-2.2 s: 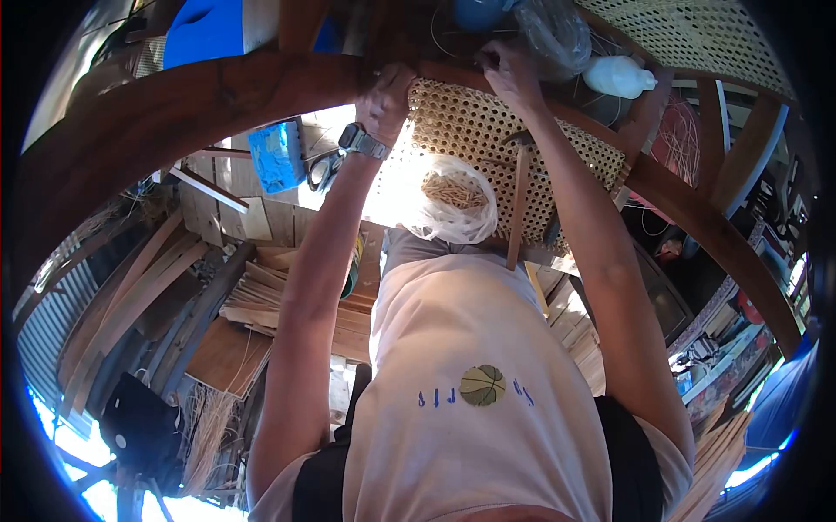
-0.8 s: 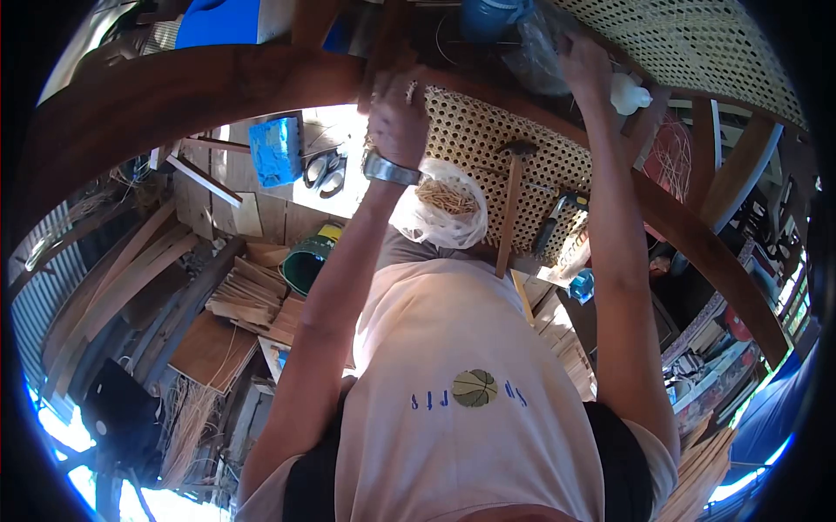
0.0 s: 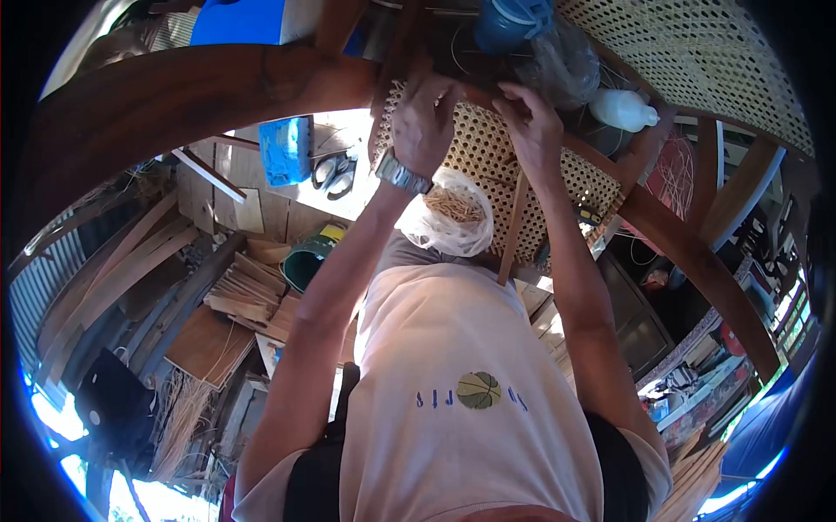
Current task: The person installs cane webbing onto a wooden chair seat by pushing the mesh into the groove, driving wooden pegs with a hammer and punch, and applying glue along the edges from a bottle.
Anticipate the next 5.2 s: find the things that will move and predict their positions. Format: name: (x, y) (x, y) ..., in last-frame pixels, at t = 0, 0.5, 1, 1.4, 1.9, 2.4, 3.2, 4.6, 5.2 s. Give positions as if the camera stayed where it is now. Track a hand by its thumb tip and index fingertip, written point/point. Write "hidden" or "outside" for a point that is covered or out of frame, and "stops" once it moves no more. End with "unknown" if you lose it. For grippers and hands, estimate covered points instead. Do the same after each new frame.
left hand: (456, 89)/(452, 90) (424, 92)/(420, 84) (400, 124)/(404, 94) (400, 117)/(400, 89) (398, 119)/(399, 92) (403, 118)/(404, 89) (402, 118)/(400, 94) (404, 122)/(405, 92) (338, 199)/(344, 185)
right hand: (496, 105)/(503, 92) (570, 68)/(570, 55) (408, 88)/(406, 76) (408, 87)/(409, 83) (387, 97)/(388, 90) (579, 55)/(585, 49) (405, 87)/(397, 81) (584, 85)/(590, 76) (568, 90)/(576, 78)

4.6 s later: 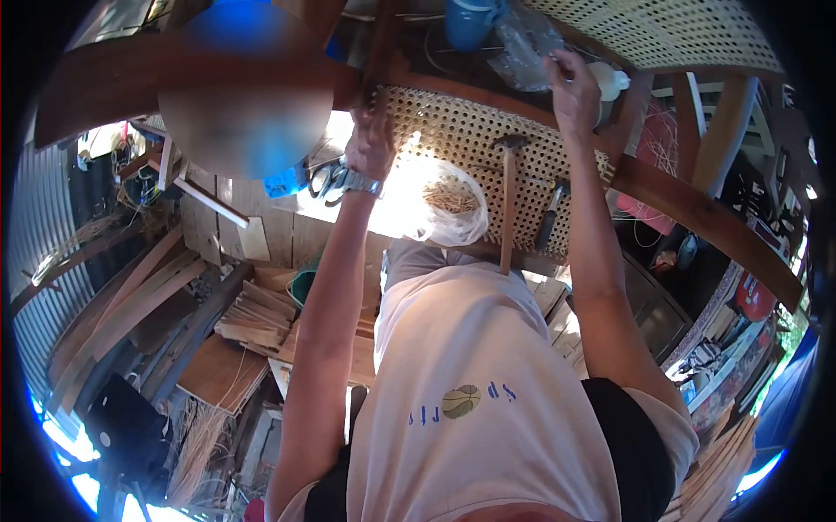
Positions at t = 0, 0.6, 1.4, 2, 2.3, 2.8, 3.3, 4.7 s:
wooden-handled claw hammer: (509, 196) (509, 196) (509, 196) (509, 196) (509, 196) (499, 195) (522, 194) (519, 145)
black and yellow screwdriver: hidden hidden (587, 211) (616, 210) (623, 275) (397, 61) (366, 47) (452, 75)
left hand: (389, 120)/(385, 91) (334, 201)/(338, 187) (399, 214)/(397, 208) (476, 197)/(478, 183) (542, 211)/(556, 183) (413, 85)/(418, 76) (406, 70)/(412, 64) (452, 91)/(439, 91)
right hand: (549, 59)/(555, 52) (536, 67)/(542, 56) (574, 211)/(594, 202) (614, 201)/(623, 183) (616, 245)/(636, 222) (497, 215)/(508, 206) (515, 222)/(525, 221) (560, 225)/(587, 179)

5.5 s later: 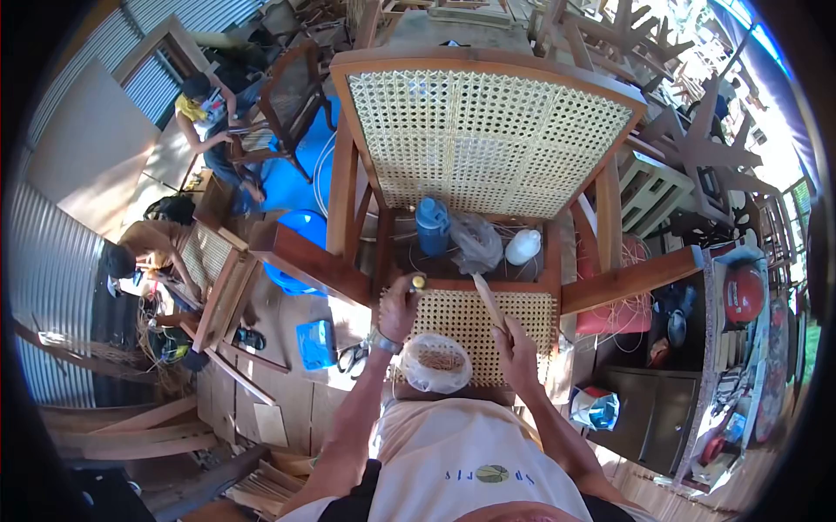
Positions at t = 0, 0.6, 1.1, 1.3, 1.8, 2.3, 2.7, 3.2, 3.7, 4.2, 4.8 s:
wooden-handled claw hammer: (490, 303) (480, 329) hidden hidden hidden (456, 340) (456, 340) (462, 335) (466, 332) (458, 325) (458, 325)
black and yellow screwdriver: (417, 283) (421, 287) (402, 288) (433, 280) (416, 286) (414, 284) (419, 285) (403, 295) (431, 286) (413, 295) (423, 255)
left hand: (426, 290)/(421, 275) (434, 291)/(418, 281) (340, 277)/(304, 276) (338, 271)/(302, 267) (384, 312)/(371, 300) (416, 290)/(418, 283) (417, 298)/(413, 292) (414, 297)/(413, 295) (413, 298)/(418, 290) (414, 296)/(421, 292) (424, 284)/(417, 281)
right hand: (498, 331)/(502, 323) (493, 351)/(495, 337) (405, 299)/(406, 278) (421, 290)/(427, 272) (407, 294)/(413, 273) (409, 297)/(410, 276) (405, 302)/(409, 280) (401, 301)/(409, 287) (475, 343)/(478, 333) (459, 324)/(464, 305) (414, 270)/(425, 253)

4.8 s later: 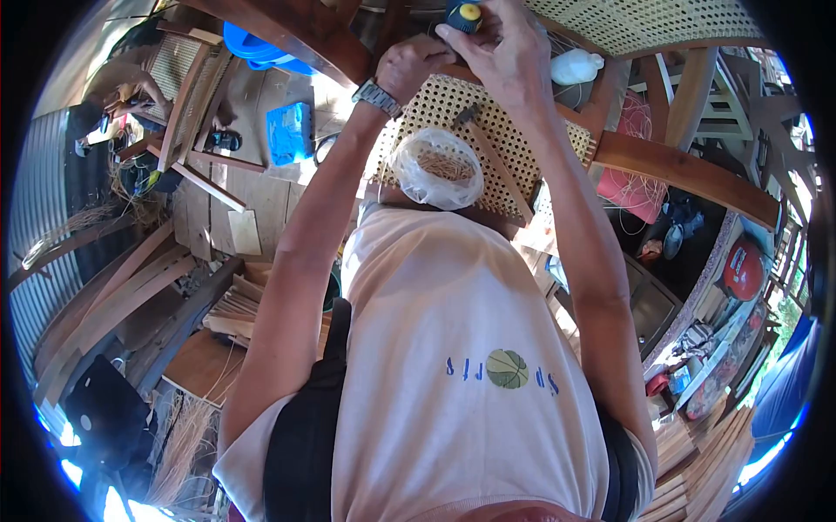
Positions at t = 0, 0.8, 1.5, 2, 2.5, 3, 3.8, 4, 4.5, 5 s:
wooden-handled claw hammer: (494, 159) (479, 146) (592, 49) (495, 150) (489, 145) (477, 137) stops
black and yellow screwdriver: (464, 18) (437, 41) (434, 49) (431, 62) hidden hidden (432, 54) (436, 47) (432, 43) (398, 12)
left hand: (451, 61)/(440, 56) (434, 66)/(431, 65) (432, 70)/(427, 68) (427, 78)/(420, 77) (385, 100)/(363, 93) (359, 68)/(309, 63) (366, 94)/(338, 90) (414, 98)/(400, 72) (409, 66)/(410, 58) (423, 61)/(422, 58)
right hand: (452, 27)/(475, 9) (490, 169)/(497, 159) (550, 115)/(575, 62) (505, 174)/(507, 153) (365, 32)/(389, 43) outside/(422, 12) (424, 58)/(450, 37) (429, 61)/(449, 34) (416, 59)/(428, 28) (450, 43)/(466, 19)

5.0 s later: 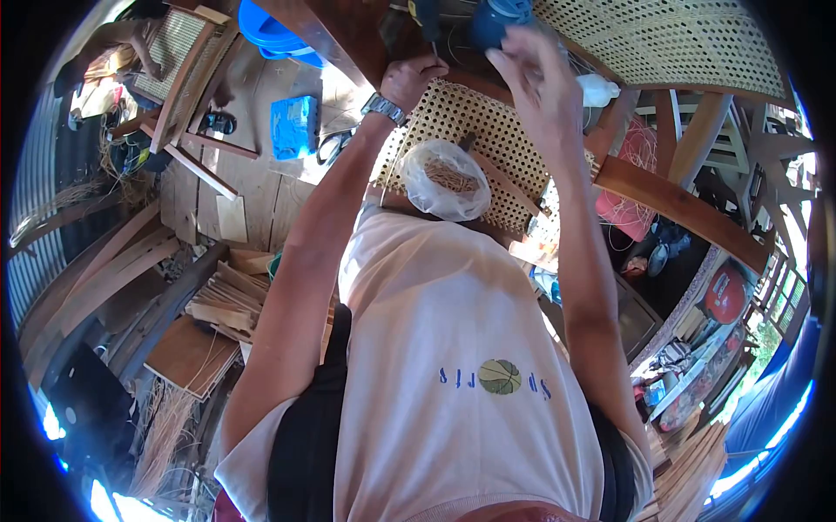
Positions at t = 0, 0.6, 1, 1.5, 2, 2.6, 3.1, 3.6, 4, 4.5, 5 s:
wooden-handled claw hammer: (500, 175) (528, 150) (498, 86) (525, 138) (518, 163) (510, 194) (510, 194) (510, 194) (510, 194) (510, 194) (491, 185)
black and yellow screwdriver: (425, 16) (440, 42) (445, 64) (445, 69) (432, 75) (462, 56) (444, 58) (454, 34) (446, 35) (441, 38) (429, 54)
left hand: (444, 70)/(443, 66) (442, 76)/(441, 74) (440, 77)/(440, 75) (434, 84)/(425, 76) (429, 87)/(430, 78) (433, 88)/(430, 78) (430, 80)/(422, 76) (438, 67)/(437, 60) (432, 70)/(429, 64) stops
right hand: (489, 66)/(508, 43) (523, 179)/(530, 165) (530, 141)/(540, 92) (528, 174)/(537, 144) (436, 82)/(445, 44) (440, 67)/(462, 42) (424, 74)/(451, 42) (432, 43)/(464, 21) (427, 43)/(453, 19) (421, 50)/(449, 22) (501, 187)/(499, 175)

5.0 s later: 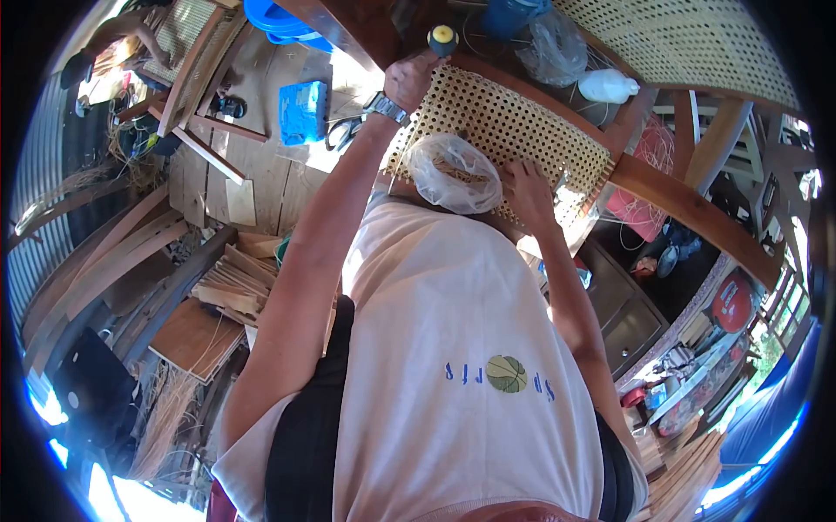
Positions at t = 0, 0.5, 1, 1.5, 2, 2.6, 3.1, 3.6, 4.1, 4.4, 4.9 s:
wooden-handled claw hammer: (503, 177) (543, 131) (684, 163) (517, 160) hidden hidden hidden (520, 190) (520, 190) (516, 183) (508, 172)
black and yellow screwdriver: (443, 40) (445, 38) (451, 43) (444, 54) hidden hidden (453, 30) (461, 31) (484, 46) (417, 20) (400, 15)
left hand: (442, 60)/(442, 57) (441, 59)/(440, 56) (435, 62)/(445, 56) (440, 65)/(440, 59) (408, 83)/(401, 71) (385, 65)/(350, 66) (382, 65)/(348, 49) (430, 71)/(430, 61) (448, 61)/(445, 59) (419, 60)/(422, 51) (427, 50)/(432, 45)
right hand: (513, 179)/(512, 167) (541, 165)/(555, 143) (575, 172)/(608, 131) (524, 186)/(532, 167) (396, 32)/(411, 31) outside/(432, 18) (440, 47)/(452, 21) (449, 53)/(460, 23) (455, 59)/(475, 34) (396, 46)/(417, 13) (506, 153)/(510, 145)

